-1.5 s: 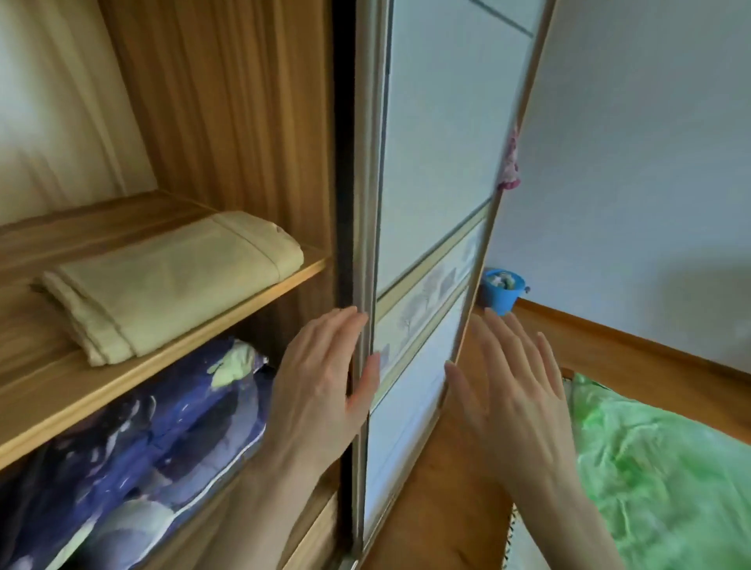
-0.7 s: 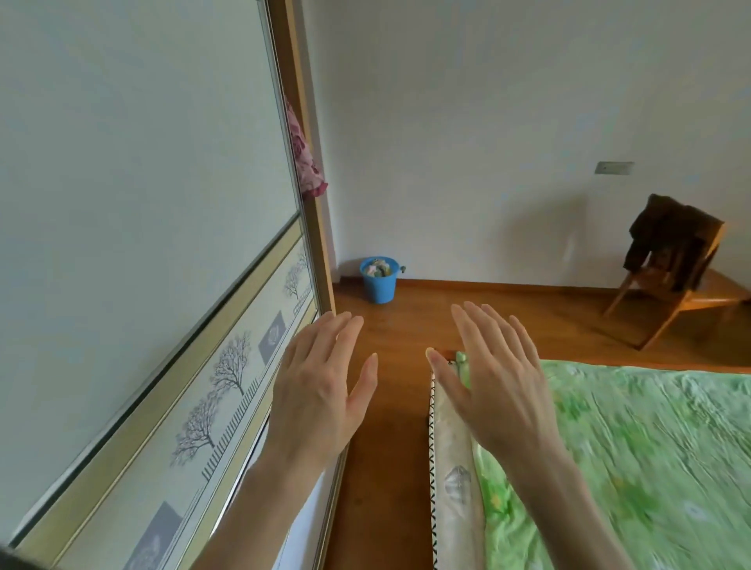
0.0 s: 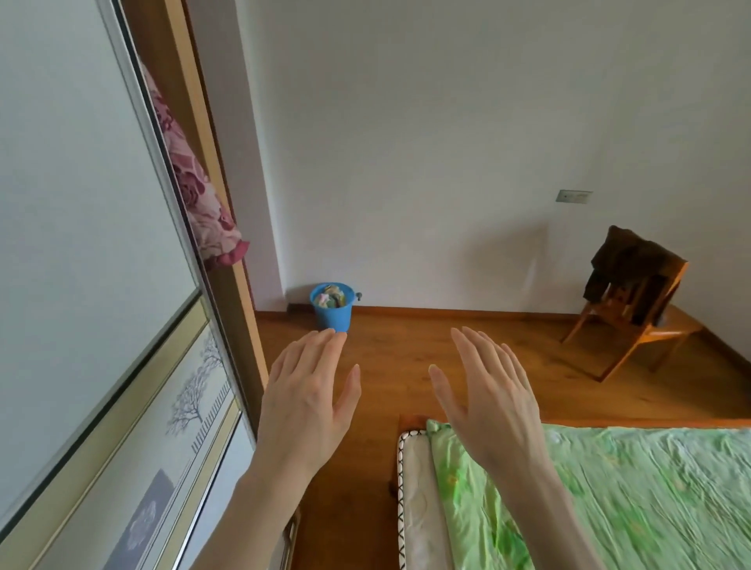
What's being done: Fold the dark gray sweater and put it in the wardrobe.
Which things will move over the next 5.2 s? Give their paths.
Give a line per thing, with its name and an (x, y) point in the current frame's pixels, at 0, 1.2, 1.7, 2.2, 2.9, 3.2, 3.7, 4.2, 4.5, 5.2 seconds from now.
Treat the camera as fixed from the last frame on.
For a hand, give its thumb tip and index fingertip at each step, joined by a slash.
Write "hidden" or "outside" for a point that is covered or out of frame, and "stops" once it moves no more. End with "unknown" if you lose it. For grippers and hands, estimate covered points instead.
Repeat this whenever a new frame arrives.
left hand: (355, 367)/(340, 336) (446, 207)/(445, 200) (477, 188)/(480, 184) (522, 182)/(530, 183) (650, 197)/(658, 198) (695, 206)/(702, 206) outside outside outside outside
right hand: (438, 366)/(459, 334) (477, 216)/(493, 212) (504, 203)/(522, 202) (546, 196)/(569, 197) (669, 210)/(697, 215) (717, 215)/(748, 220) outside outside outside outside

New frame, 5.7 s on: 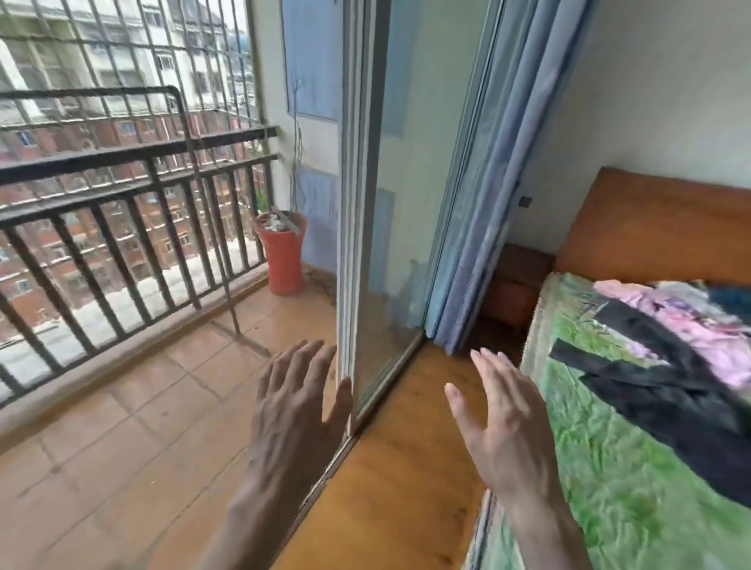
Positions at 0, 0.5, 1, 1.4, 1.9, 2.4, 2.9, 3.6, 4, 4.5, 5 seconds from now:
dark gray knit sweater: (698, 429) (698, 429) (698, 429) (698, 429) (698, 429) (698, 429) (698, 429) (698, 429) (698, 429) (698, 429) outside
left hand: (341, 381)/(327, 346) (445, 308)/(439, 289) (520, 259)/(516, 249) (562, 244)/(561, 237) (596, 220)/(601, 216) (644, 241)/(652, 239) (706, 270)/(716, 273) outside outside outside outside
right hand: (453, 384)/(475, 354) (517, 335)/(542, 323) (558, 287)/(582, 283) (591, 271)/(616, 273) (623, 242)/(652, 243) (671, 261)/(699, 273) (731, 295)/outside outside outside outside outside

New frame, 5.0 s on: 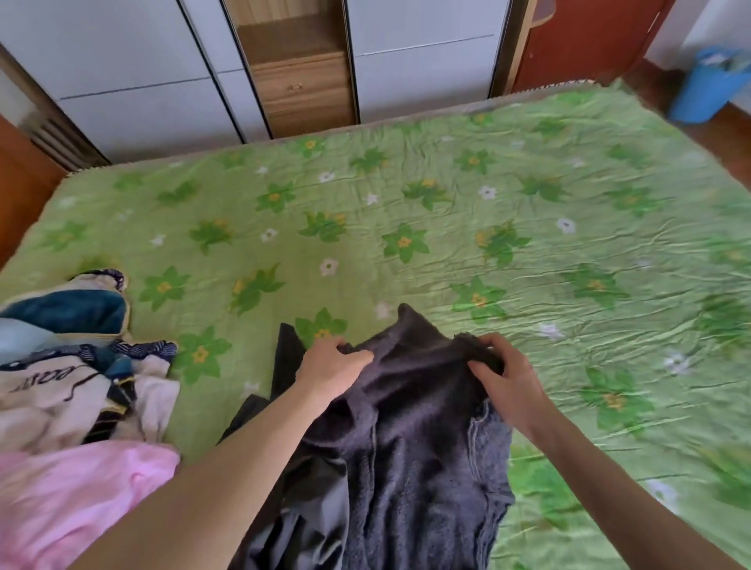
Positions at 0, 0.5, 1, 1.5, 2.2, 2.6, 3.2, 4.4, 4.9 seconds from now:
dark gray knit sweater: (422, 458) outside hidden hidden hidden hidden outside (606, 524) (606, 524)
left hand: (371, 354)/(354, 360) (255, 486)/(226, 526) unknown
right hand: (471, 363)/(469, 355) outside unknown

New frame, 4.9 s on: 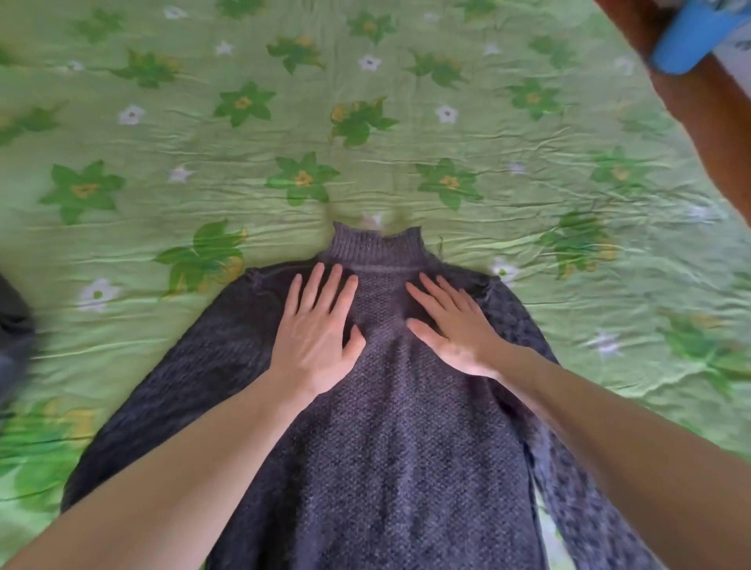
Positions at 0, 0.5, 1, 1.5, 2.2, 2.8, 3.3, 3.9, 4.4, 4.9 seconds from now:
dark gray knit sweater: (393, 447) (343, 443) (349, 439) (374, 432) (350, 428) (383, 456) (383, 492) (382, 462) (388, 456) (388, 467)
left hand: (357, 325)/(346, 280) (526, 377)/(516, 326) (597, 387)/(582, 336) (627, 359)/(615, 344) (699, 474)/(670, 412) (644, 415)/(653, 418) (333, 371)/(335, 359) (246, 325)/(242, 328) (211, 339)/(213, 327) (145, 472)/(145, 450)
right hand: (412, 318)/(408, 283) (548, 395)/(534, 382) (733, 452)/(712, 466) outside outside (729, 418)/(701, 408) (549, 364)/(544, 351) (491, 313)/(514, 306) (457, 367)/(458, 320) (273, 402)/(260, 351)

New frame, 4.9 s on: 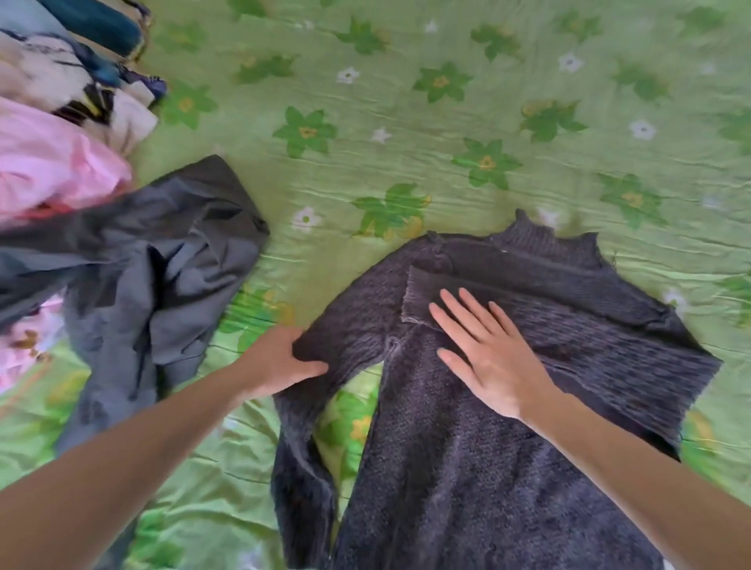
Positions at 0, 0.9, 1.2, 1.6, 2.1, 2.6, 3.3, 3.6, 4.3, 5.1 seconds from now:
dark gray knit sweater: (505, 441) (460, 463) (463, 460) (504, 457) (522, 454) (518, 432) (508, 431) (511, 423) (512, 456) (508, 507)
left hand: (328, 366)/(323, 351) (171, 422)/(147, 424) (178, 385)/(180, 403) (295, 335)/(304, 340) (405, 312)/(390, 305) (454, 271)/(428, 262) (450, 304)/(447, 267) (489, 259)/(492, 225) (490, 358)/(513, 319) (476, 466)/(475, 408)
right hand: (445, 347)/(438, 303) (308, 369)/(312, 318) (283, 386)/(285, 324) (322, 386)/(304, 328) (622, 325)/(628, 322) (681, 377)/(692, 389) (609, 372)/(614, 339) (590, 282)/(625, 241) (599, 368)/(587, 339) (562, 482)/(569, 429)

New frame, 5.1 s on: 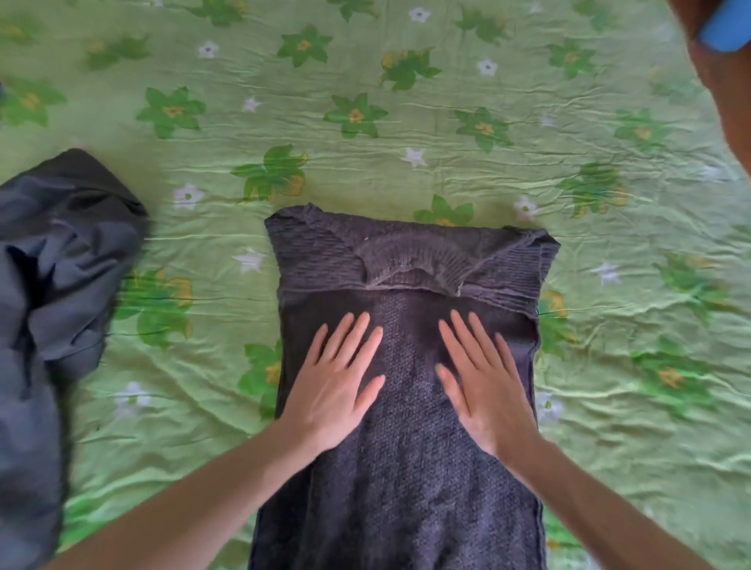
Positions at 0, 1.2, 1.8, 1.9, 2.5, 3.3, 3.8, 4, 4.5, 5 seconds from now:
dark gray knit sweater: (408, 400) (416, 480) (412, 490) (413, 491) (419, 422) (407, 357) (408, 356) (408, 354) (413, 336) (417, 287)
left hand: (377, 374)/(372, 328) outside outside outside (236, 444)/(239, 475) (260, 325)/(273, 316) (308, 387)/(298, 363) (314, 488)/(320, 417) (262, 417)/(275, 391) (255, 236)/(259, 249)
right hand: (443, 365)/(447, 323) outside outside outside (601, 502)/(604, 534) (537, 344)/(528, 335) (510, 402)/(520, 385) (501, 495)/(503, 431) (565, 432)/(560, 425) (578, 265)/(570, 273)

